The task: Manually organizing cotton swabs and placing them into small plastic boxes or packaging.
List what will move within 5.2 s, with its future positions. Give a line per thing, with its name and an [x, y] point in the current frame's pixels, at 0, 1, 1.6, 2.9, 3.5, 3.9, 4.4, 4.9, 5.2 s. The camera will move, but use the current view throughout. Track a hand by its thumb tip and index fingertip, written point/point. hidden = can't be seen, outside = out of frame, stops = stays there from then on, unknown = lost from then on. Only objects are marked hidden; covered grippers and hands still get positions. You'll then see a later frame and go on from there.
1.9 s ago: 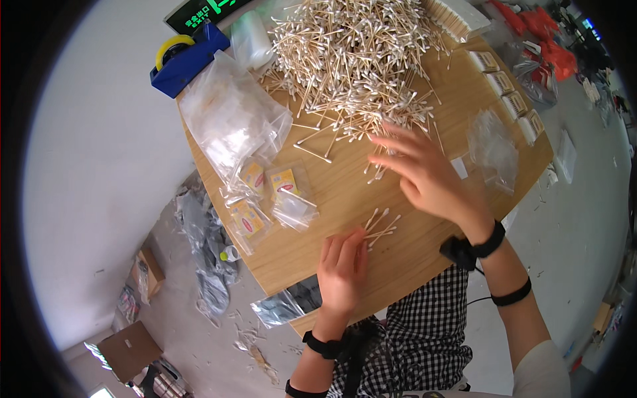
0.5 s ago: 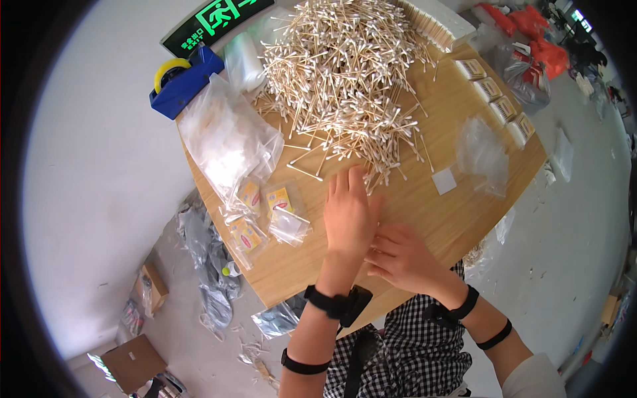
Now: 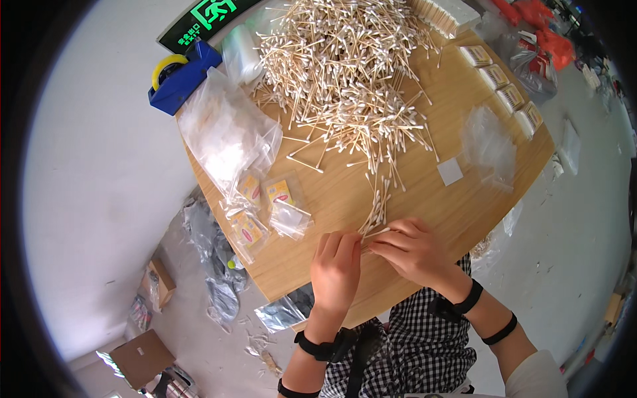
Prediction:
bunch of cotton swabs: [372, 227] [357, 250] [365, 240] [355, 249] [356, 251] [354, 252] [354, 247] [363, 243] [362, 248]
small loose cluster of cotton swabs: [379, 199] [392, 205] [385, 182] stops
left hand: [356, 244]/[356, 240] [342, 272]/[344, 256] [388, 256]/[344, 225] [309, 270]/[299, 237] [317, 272]/[307, 234] [325, 273]/[307, 236] [415, 285]/[373, 254] [412, 279]/[367, 244] [385, 268]/[339, 230]
right hand: [385, 252]/[377, 246] [408, 204]/[403, 199] [400, 227]/[393, 209] [395, 221]/[384, 190] [379, 234]/[364, 210] [378, 232]/[362, 206] [363, 246]/[360, 236] [395, 239]/[396, 235] [497, 248]/[489, 227]

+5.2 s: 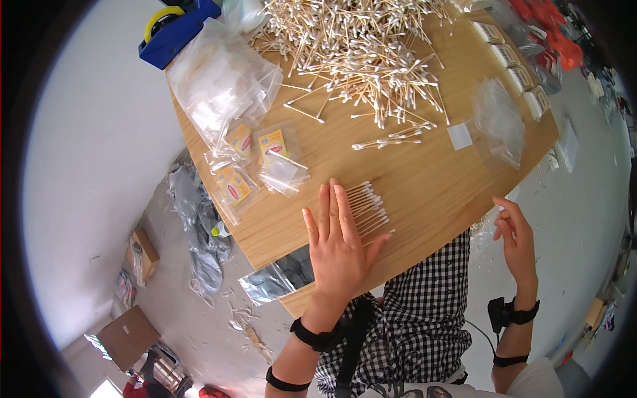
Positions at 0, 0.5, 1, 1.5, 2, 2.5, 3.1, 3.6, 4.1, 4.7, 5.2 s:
bunch of cotton swabs: [362, 211] [364, 214] [362, 216] [363, 218] [362, 219] [362, 215] [359, 216] [369, 220] stops
single cotton swab: hidden hidden [377, 208] [501, 208] hidden hidden hidden hidden hidden hidden hidden
single cotton swab: hidden hidden hidden hidden hidden hidden hidden hidden [374, 219] [497, 206] [442, 200]
left hand: [386, 235]/[339, 188] [405, 250]/[353, 206] [408, 254]/[358, 209] [377, 247]/[361, 220] [360, 233]/[357, 230] [368, 238]/[338, 216] [322, 242]/[300, 194] [405, 246]/[353, 206] [405, 242]/[354, 205] [399, 257]/[354, 215] [389, 250]/[363, 211]
right hand: [502, 224]/[495, 201] [461, 215]/[460, 207] [391, 208]/[389, 199] [519, 216]/[522, 206] [503, 213]/[504, 200] [423, 212]/[420, 184] [406, 191]/[370, 162] [398, 209]/[399, 201] [391, 216]/[396, 213] [519, 222]/[523, 218] [467, 210]/[473, 206]

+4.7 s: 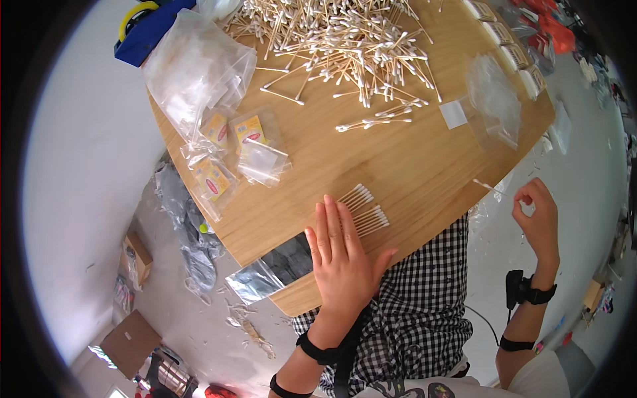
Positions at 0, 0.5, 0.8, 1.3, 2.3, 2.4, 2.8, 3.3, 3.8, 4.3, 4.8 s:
single cotton swab: [493, 189] [434, 184] [418, 190] hidden hidden hidden hidden hidden hidden hidden hidden
single cotton swab: hidden [422, 184] [411, 192] [371, 243] hidden hidden hidden hidden hidden hidden hidden
single cotton swab: hidden hidden hidden hidden hidden hidden [369, 217] [459, 207] hidden hidden hidden
left hand: [392, 247]/[340, 204] [380, 240]/[349, 199] [390, 193]/[388, 179] [358, 255]/[357, 254] [365, 242]/[314, 200] [394, 241]/[339, 203] unknown
right hand: [517, 205]/[521, 201] [462, 194]/[468, 189] [450, 195]/[453, 191] [521, 210]/[523, 206] [396, 202]/[386, 173] [393, 209]/[395, 198] [386, 214]/[390, 209] [487, 207]/[487, 203] [432, 211]/[420, 215] [404, 218]/[399, 226] [405, 214]/[394, 220]

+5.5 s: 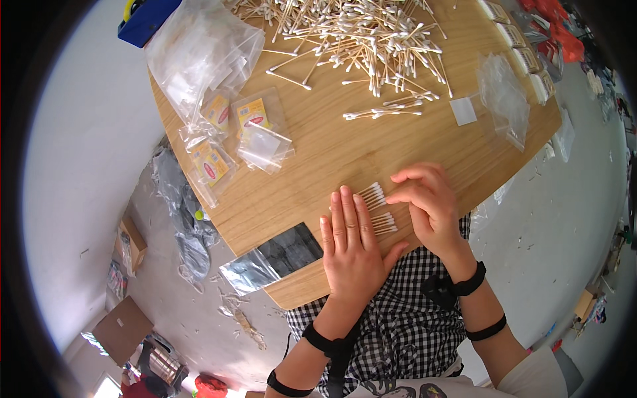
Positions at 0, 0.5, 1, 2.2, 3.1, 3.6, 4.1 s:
single cotton swab: hidden hidden hidden [371, 195] [480, 194] hidden hidden
single cotton swab: hidden hidden hidden hidden hidden [397, 114] [348, 195]
right hand: [410, 197]/[397, 199] [408, 197]/[394, 196] [407, 198]/[393, 196] [393, 196]/[398, 194] [503, 203]/[509, 200] [431, 127]/[432, 120] [385, 190]/[380, 188]

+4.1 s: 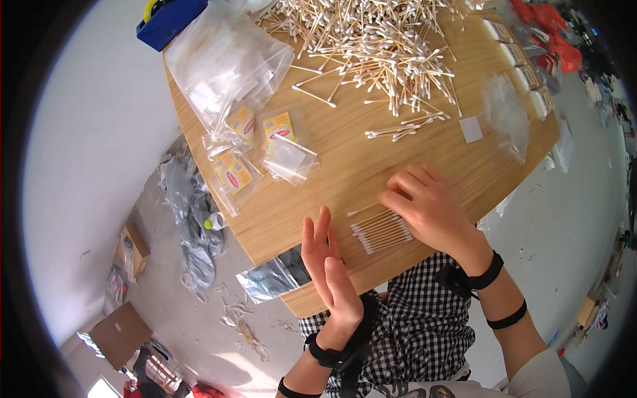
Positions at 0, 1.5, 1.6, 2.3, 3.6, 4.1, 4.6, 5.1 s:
bunch of cotton swabs: [381, 231] [368, 238] [369, 237] [313, 257] [286, 272] stops
small label card, yellow with white back: [471, 128] [471, 128] [471, 128] [471, 128] [471, 128] [391, 232] [349, 282] [306, 271]
clear plastic bag on black strip: [265, 281] [265, 281] [265, 281] [289, 269] [275, 279] [266, 277] [270, 273] [271, 272]
left hand: [331, 259]/[305, 217] [342, 269]/[315, 223] [332, 272]/[296, 234] [299, 284]/[278, 254] [293, 282]/[268, 260] [262, 279]/[244, 265] [269, 268]/[250, 254] [278, 265]/[263, 261]
right hand: [401, 203]/[397, 200] [371, 205]/[353, 169] [373, 203]/[355, 167] [316, 224]/[290, 194] [322, 227]/[304, 198] [404, 263]/[398, 237] [360, 281]/[353, 275] [312, 260]/[317, 258]

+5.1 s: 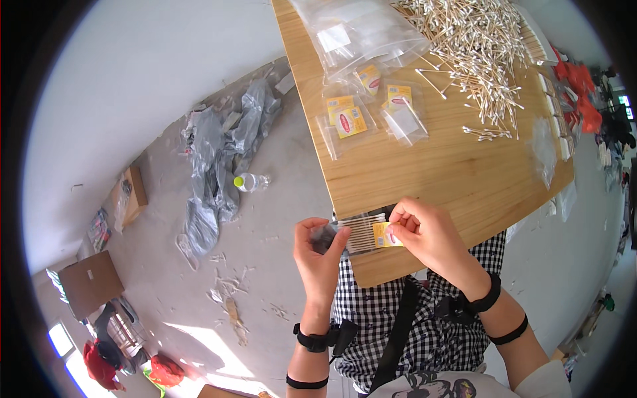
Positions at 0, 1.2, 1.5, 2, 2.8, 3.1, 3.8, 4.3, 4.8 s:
small label card, yellow with white back: [387, 235] [362, 232] [364, 230] [360, 232] [359, 233] [355, 231] [352, 231] [348, 238] [348, 238]
small loose cluster of cotton swabs: [487, 132] [487, 132] [487, 132] [487, 132] [487, 132] [487, 132] [487, 132] [487, 132] [472, 141]
left hand: [344, 229]/[326, 223] [333, 221]/[326, 223] [342, 223]/[331, 225] [334, 223]/[326, 225] [341, 230]/[329, 221] [341, 230]/[329, 222] [326, 227]/[325, 224] [296, 243]/[271, 231] [465, 155]/[474, 127]
right hand: [392, 226]/[398, 224] [388, 222]/[395, 195] [406, 224]/[395, 186] [398, 228]/[382, 188] [388, 239]/[375, 230] [384, 235]/[370, 221] [400, 221]/[379, 184] [449, 190]/[457, 159] [486, 154]/[487, 148]

